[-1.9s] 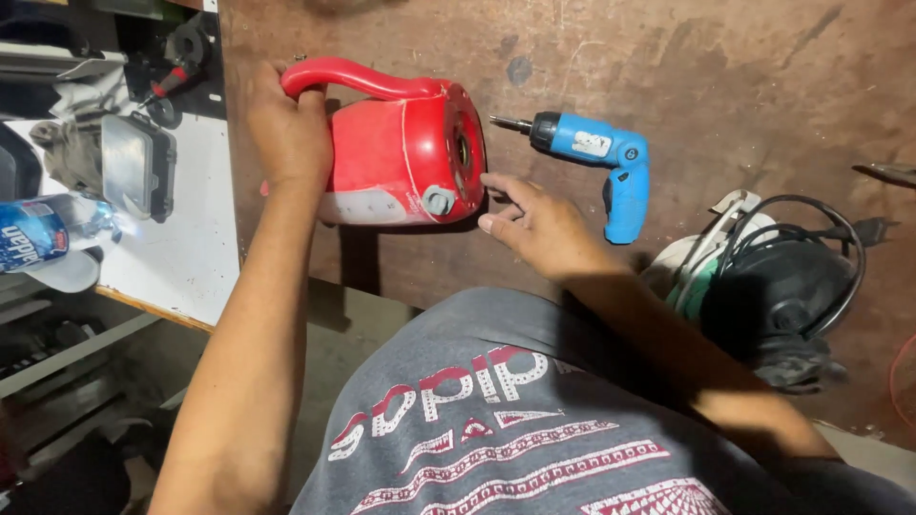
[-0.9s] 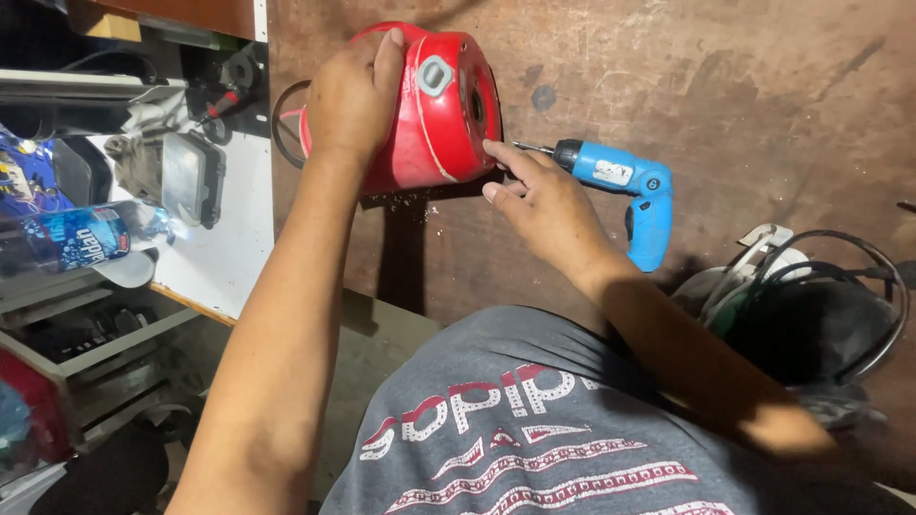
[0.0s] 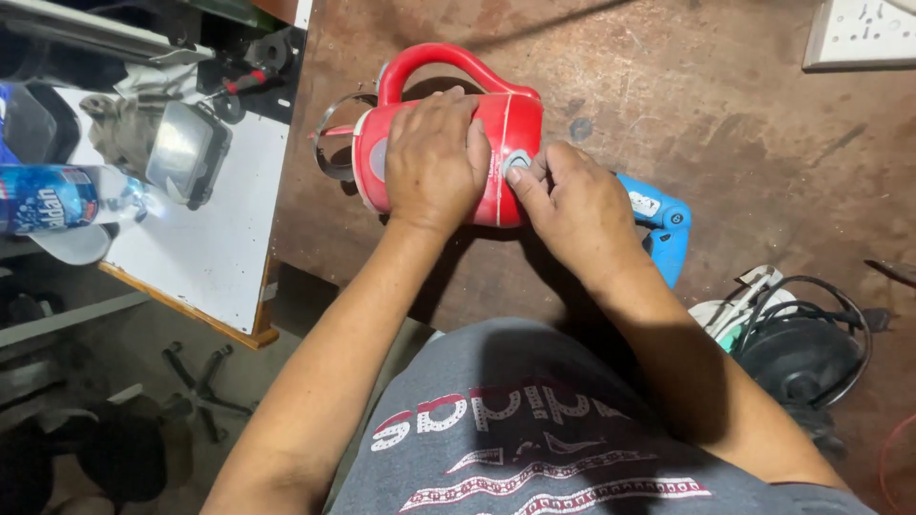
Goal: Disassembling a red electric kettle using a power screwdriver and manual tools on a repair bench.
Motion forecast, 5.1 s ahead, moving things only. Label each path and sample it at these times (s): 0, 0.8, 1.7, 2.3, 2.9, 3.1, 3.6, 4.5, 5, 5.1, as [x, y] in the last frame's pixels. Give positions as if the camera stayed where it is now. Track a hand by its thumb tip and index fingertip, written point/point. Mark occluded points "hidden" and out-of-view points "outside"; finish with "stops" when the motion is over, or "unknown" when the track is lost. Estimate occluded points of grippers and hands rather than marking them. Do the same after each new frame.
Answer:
red electric kettle: [441, 150] [431, 196] [459, 183] [460, 173] [439, 175] [430, 178] [417, 175] [413, 160] stops
manual screwdriver with black and orange handle: hidden outside outside outside outside [623, 219] [514, 187] [533, 142] [531, 139] [528, 152]
small grey kettle switch knob: [517, 164] [526, 226] [514, 169] [503, 171] [495, 134] [505, 127] [487, 89] [480, 73] stops
left hand: [472, 122]/[472, 101] [504, 192]/[492, 137] [474, 155]/[452, 102] [490, 161]/[459, 108] [495, 186]/[472, 81] [505, 180]/[483, 82] [491, 135]/[460, 49] [487, 135]/[481, 41] stops
right hand: [516, 175]/[544, 186] [522, 239]/[523, 260] outside outside outside [680, 241]/[687, 239] [547, 222]/[550, 180] [580, 152]/[574, 160] [575, 146]/[577, 156] [570, 160]/[565, 166]

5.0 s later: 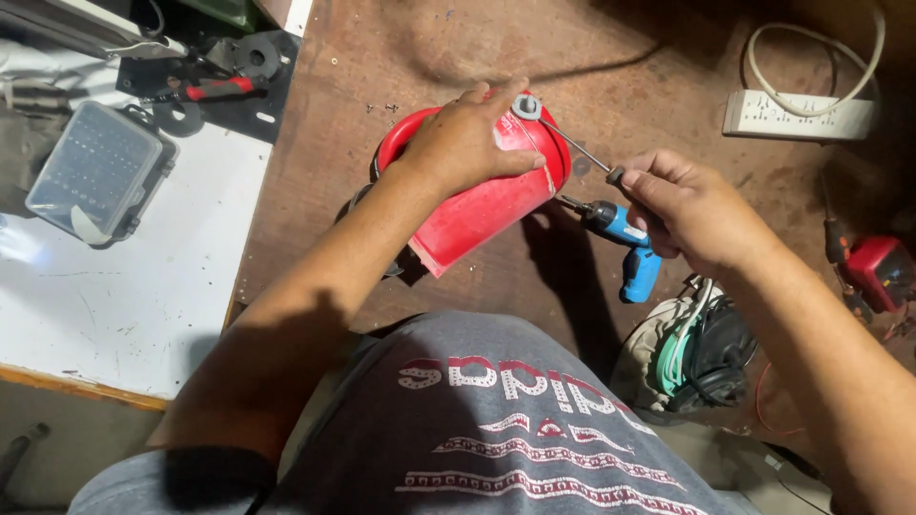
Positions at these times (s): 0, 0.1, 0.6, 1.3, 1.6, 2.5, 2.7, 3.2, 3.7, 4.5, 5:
red electric kettle: [469, 183] [469, 181] [475, 183] [484, 183] [477, 188] [482, 169] [484, 168] [481, 221] [481, 264] [479, 279] [471, 284]
manual screwdriver with black and orange handle: [611, 173] [598, 183] [583, 183] [585, 200] [580, 160] [574, 196] [567, 212] [572, 257] [581, 302] [587, 304] [570, 275]
small grey kettle switch knob: [527, 106] [525, 105] [528, 112] [505, 81] [507, 104] [435, 21] [422, 21] [422, 21] hidden hidden hidden
left hand: [542, 165]/[523, 78] [541, 165]/[521, 75] [537, 131]/[528, 93] [498, 69]/[512, 80] [496, 81]/[522, 99] [444, 48]/outside [540, 200]/[536, 116] [521, 298]/[538, 215] [530, 312]/[538, 250] [527, 244]/[505, 219] [528, 244]/[508, 215]
right hand: [627, 178]/[625, 186] [617, 189]/[606, 193] [590, 209]/[585, 176] [589, 219]/[584, 199] [560, 173]/[583, 154] [557, 212]/[576, 194] [543, 227]/[566, 211] [565, 270]/[576, 254] [587, 317]/[579, 290] [595, 330]/[576, 285] [591, 317]/[576, 277]

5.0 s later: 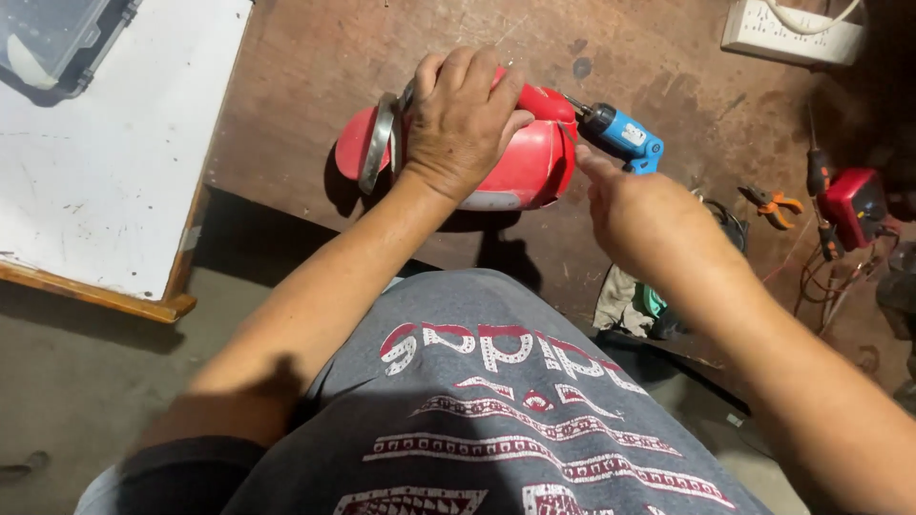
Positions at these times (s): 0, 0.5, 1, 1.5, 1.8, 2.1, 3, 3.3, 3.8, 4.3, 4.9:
red electric kettle: [472, 150] [472, 148] [489, 166] [499, 168] [499, 168] [502, 165] [499, 167] [494, 169] [499, 176] [469, 154] [464, 137]
manual screwdriver with black and orange handle: [575, 149] [582, 178] [561, 206] [558, 219] [625, 221] [553, 218] [549, 201] [560, 194] [542, 212] [545, 215] [542, 167]
left hand: [532, 120]/[516, 69] [530, 116]/[511, 76] [477, 138]/[507, 108] [484, 158]/[511, 124] [482, 154]/[511, 122] [469, 139]/[496, 105] [460, 150]/[482, 113] [455, 148]/[471, 114] [458, 148]/[477, 119] [436, 103]/[419, 50] [499, 183]/[469, 66]
right hand: [597, 186]/[580, 155] [589, 198]/[570, 158] [563, 235]/[559, 190] [555, 246]/[559, 205] [629, 218]/[601, 201] [549, 240]/[556, 195] [546, 204]/[554, 156] [561, 199]/[558, 155] [527, 219]/[552, 176] [541, 230]/[549, 183] [539, 203]/[539, 158]

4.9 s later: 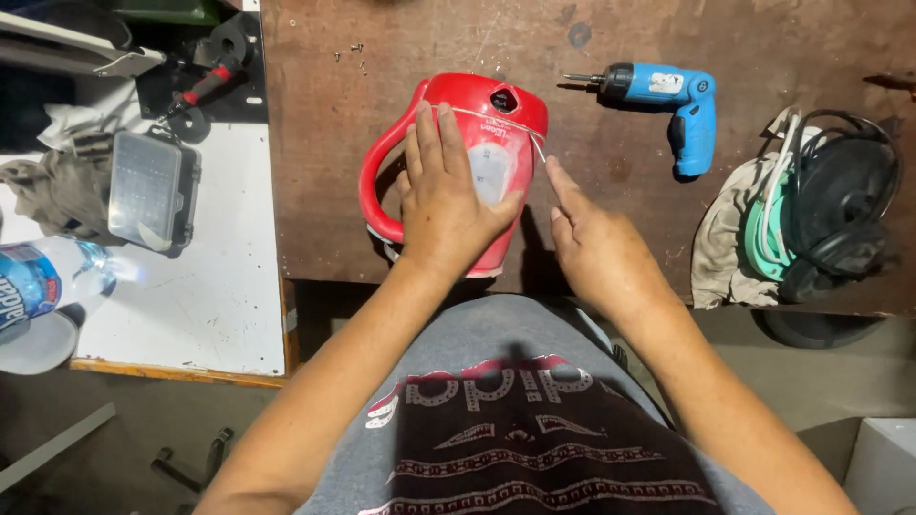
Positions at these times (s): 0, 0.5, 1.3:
red electric kettle: [465, 172] [464, 173] [436, 182]
manual screwdriver with black and orange handle: [551, 175] [556, 183] outside
left hand: [519, 201]/[442, 108] [518, 202]/[448, 113] [482, 241]/[442, 170]
right hand: [557, 215]/[548, 163] [561, 208]/[542, 162] [602, 4]/outside

